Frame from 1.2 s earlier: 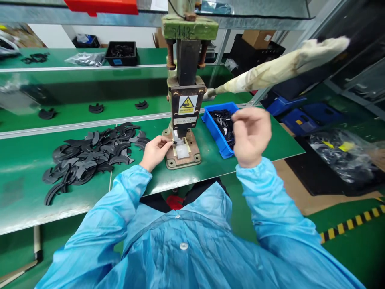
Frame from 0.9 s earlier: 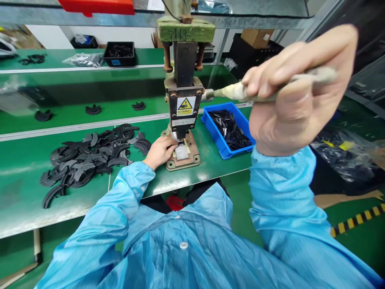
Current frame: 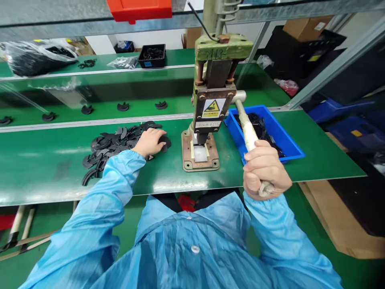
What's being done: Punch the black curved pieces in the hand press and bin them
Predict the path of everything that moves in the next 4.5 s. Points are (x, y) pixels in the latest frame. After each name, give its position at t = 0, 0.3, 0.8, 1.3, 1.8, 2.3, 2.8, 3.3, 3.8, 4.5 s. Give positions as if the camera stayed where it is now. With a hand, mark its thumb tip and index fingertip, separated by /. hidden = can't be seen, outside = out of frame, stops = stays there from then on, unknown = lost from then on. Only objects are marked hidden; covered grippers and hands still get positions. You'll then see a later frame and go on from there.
black curved piece: (165, 142) (166, 144) (181, 144) (194, 148) (195, 149) (194, 148) (195, 149) (196, 148) hidden hidden
black curved piece: hidden hidden hidden hidden hidden hidden hidden hidden (161, 150) (175, 144)
left hand: (164, 143)/(166, 134) (166, 144)/(170, 137) (184, 140)/(176, 143) (200, 145)/(194, 143) (201, 148)/(196, 142) (199, 147)/(193, 147) (199, 144)/(192, 148) (199, 144)/(194, 148) (155, 149)/(161, 143) (179, 141)/(176, 145)

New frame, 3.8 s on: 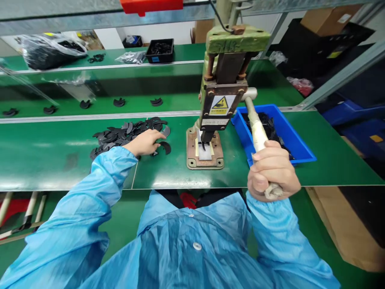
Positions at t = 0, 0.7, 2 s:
black curved piece: (165, 147) (180, 141) (195, 142)
left hand: (160, 145)/(166, 139) (184, 138)/(180, 142) (201, 143)/(193, 143)

